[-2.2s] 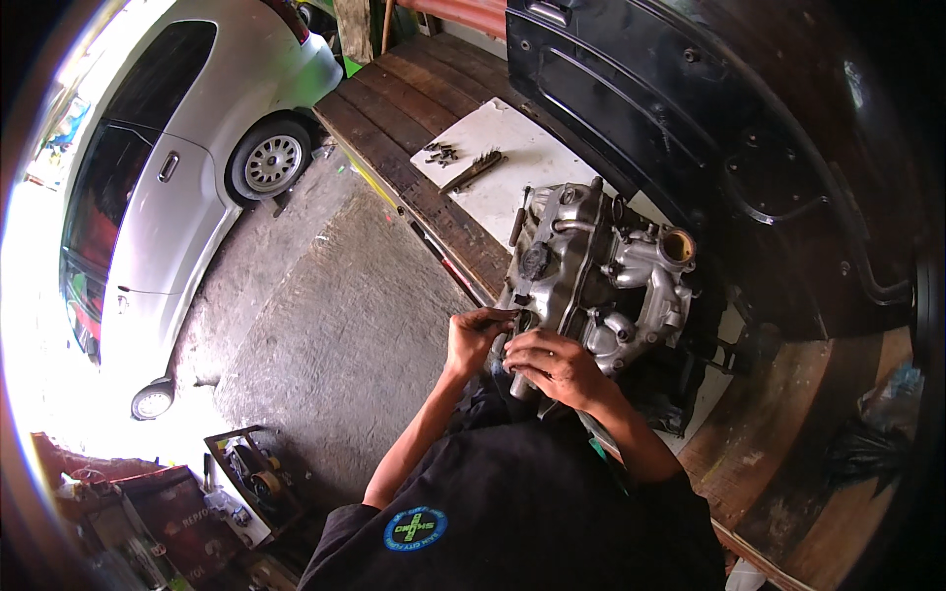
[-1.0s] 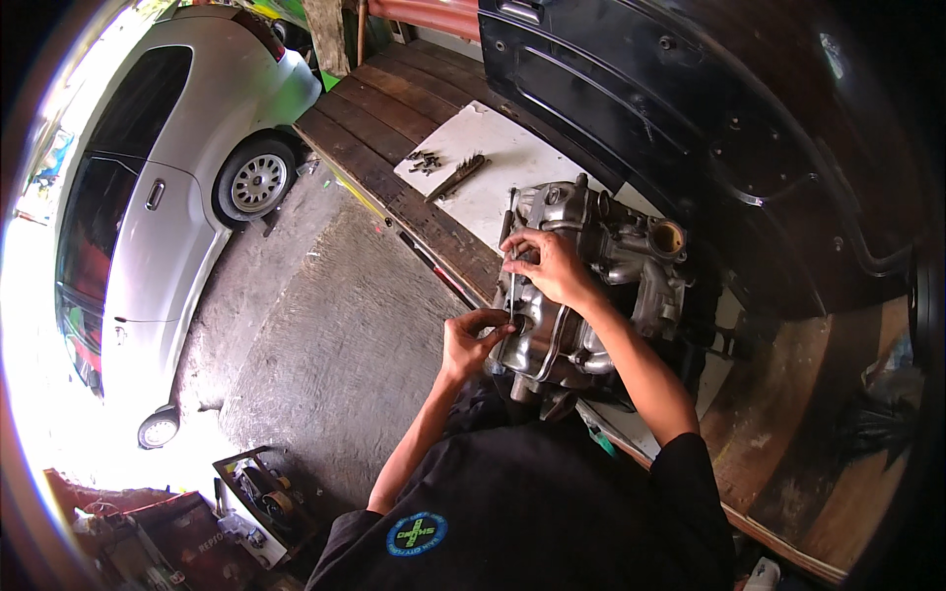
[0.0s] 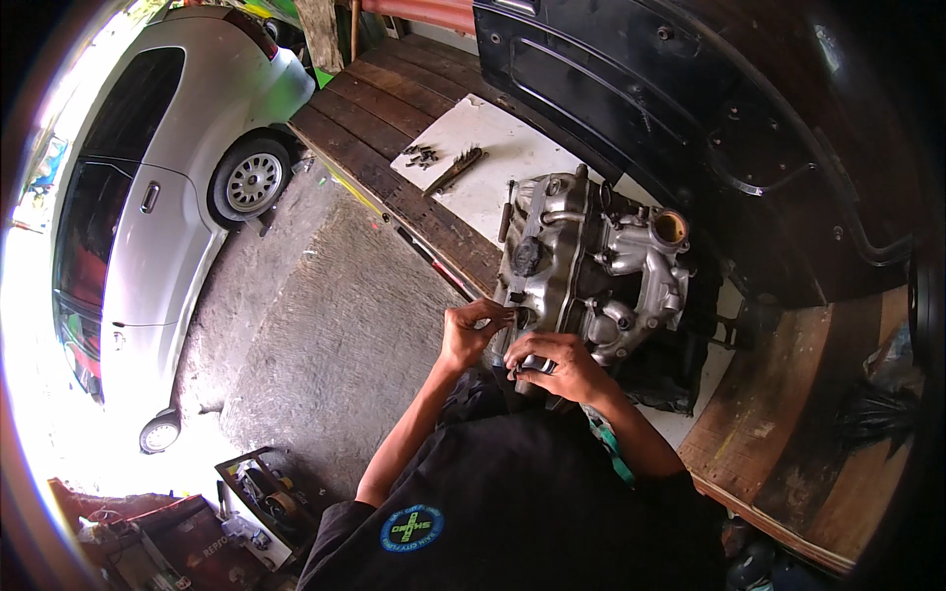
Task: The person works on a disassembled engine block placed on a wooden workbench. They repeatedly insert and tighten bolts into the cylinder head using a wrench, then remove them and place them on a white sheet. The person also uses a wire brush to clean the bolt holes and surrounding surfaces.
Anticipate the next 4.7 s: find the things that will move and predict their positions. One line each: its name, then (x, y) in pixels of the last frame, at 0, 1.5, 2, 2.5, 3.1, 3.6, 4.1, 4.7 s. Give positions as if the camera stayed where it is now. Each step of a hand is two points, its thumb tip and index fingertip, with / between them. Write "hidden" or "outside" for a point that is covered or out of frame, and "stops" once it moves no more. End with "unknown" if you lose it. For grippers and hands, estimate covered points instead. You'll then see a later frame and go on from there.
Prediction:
metal wrench: (522, 347) (521, 302) (515, 279) (512, 327) (519, 288) (514, 283) (523, 314) (524, 285)
right hand: (516, 376)/(515, 363) (520, 301)/(519, 282) (512, 265)/(514, 245) (512, 361)/(507, 348) (533, 276)/(524, 261) (528, 262)/(515, 255) (528, 328)/(524, 312) (528, 287)/(527, 258)

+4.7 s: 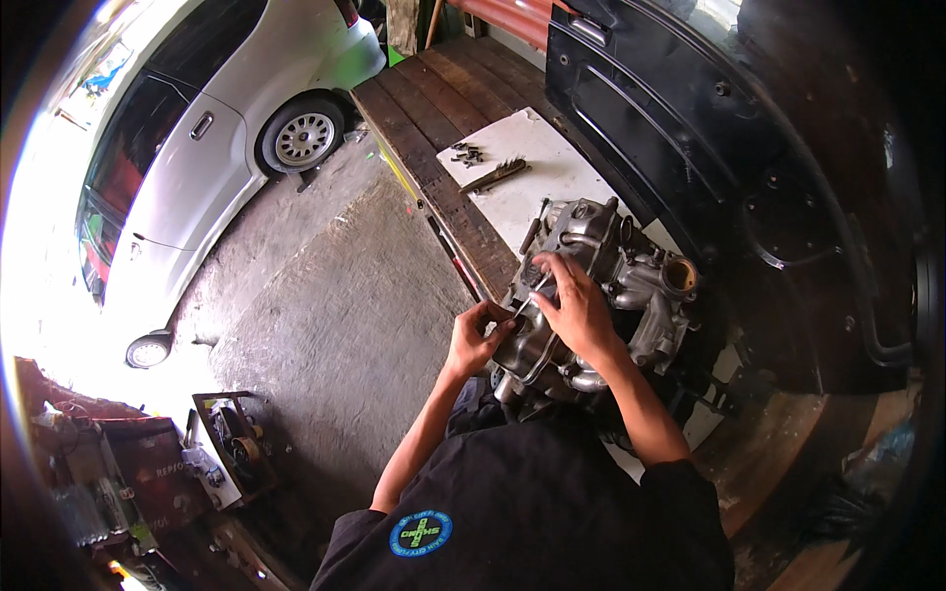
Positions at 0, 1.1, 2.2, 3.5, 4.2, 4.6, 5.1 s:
metal wrench: (531, 295) (527, 290) (516, 346) (530, 308) (520, 337) (513, 345) (505, 347)
right hand: (533, 297)/(539, 270) (538, 282)/(537, 255) (506, 376)/(503, 362) (534, 290)/(554, 254) (520, 342)/(526, 338) (509, 365)/(517, 357) (494, 360)/(508, 355)

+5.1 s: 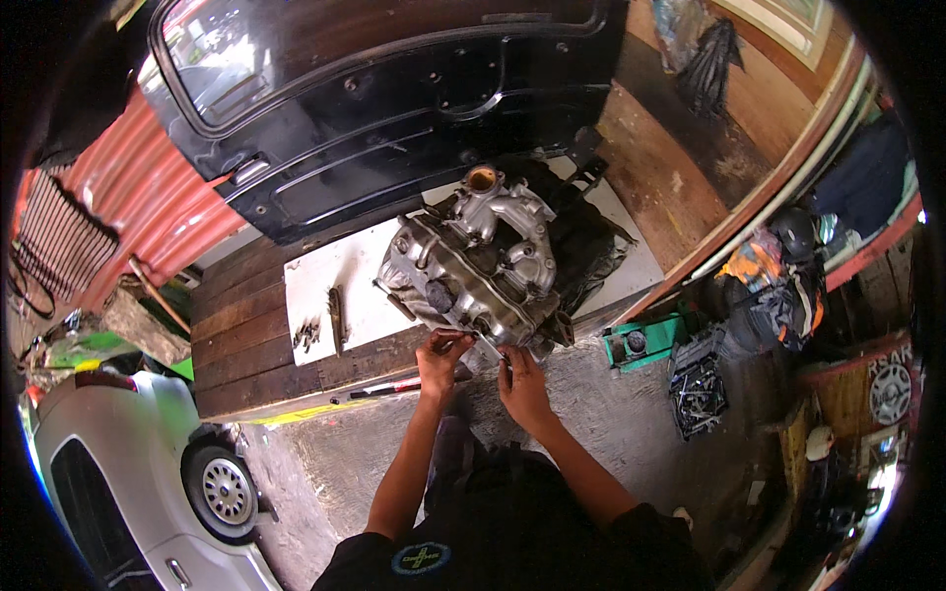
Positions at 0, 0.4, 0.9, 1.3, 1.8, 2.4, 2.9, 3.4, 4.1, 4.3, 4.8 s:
left hand: (469, 341)/(462, 338) (461, 342)/(458, 335) (433, 327)/(438, 327) (415, 320)/(422, 323) (417, 324)/(425, 325) (415, 325)/(424, 327) (418, 326)/(427, 330) (424, 325)/(432, 328) (419, 323)/(427, 325) stops
right hand: (504, 363)/(503, 349) (496, 370)/(502, 359) (484, 361)/(488, 361) (487, 357)/(489, 361) (503, 352)/(505, 350) (487, 372)/(491, 371) (487, 369)/(492, 368) (482, 365)/(488, 364) (479, 359)/(485, 359) (479, 360)/(484, 359) (504, 366)/(510, 364)

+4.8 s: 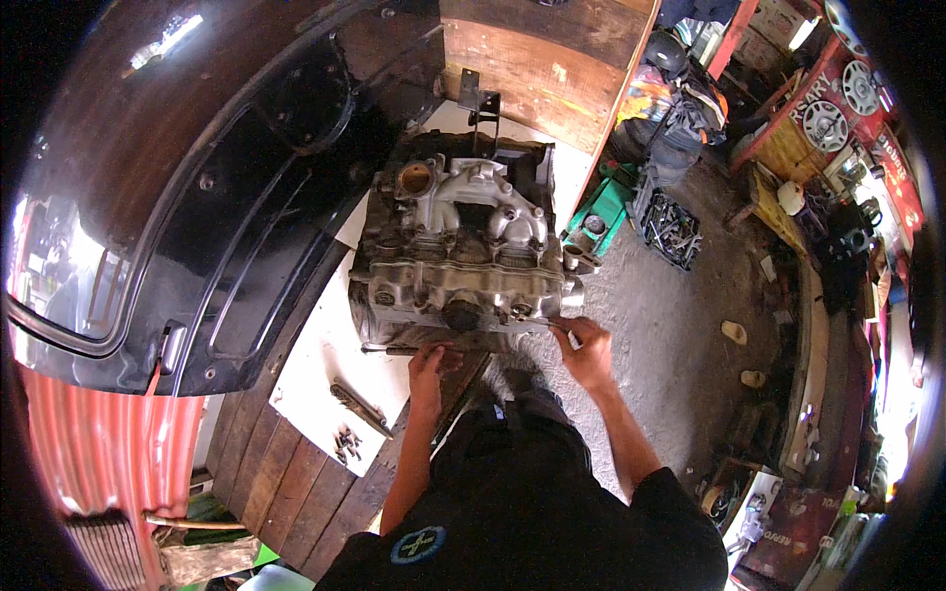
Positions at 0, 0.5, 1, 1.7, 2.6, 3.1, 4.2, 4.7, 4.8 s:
metal wrench: (548, 322) (539, 335) (530, 347) (524, 339) (513, 300) (516, 305) (539, 331) stops
left hand: (440, 348)/(448, 344) (455, 351)/(463, 348) (454, 355)/(460, 351) (454, 369)/(462, 368) (447, 359)/(455, 357) (440, 368)/(447, 367) (451, 367)/(458, 363) (462, 361)/(468, 358) (457, 360)/(462, 356)
right hand: (554, 329)/(556, 323) (525, 319)/(523, 319) (535, 355)/(538, 347) (519, 348)/(521, 343) (510, 310)/(513, 293) (496, 313)/(503, 294) (554, 337)/(558, 341) (540, 342)/(549, 346) (546, 338)/(555, 343)

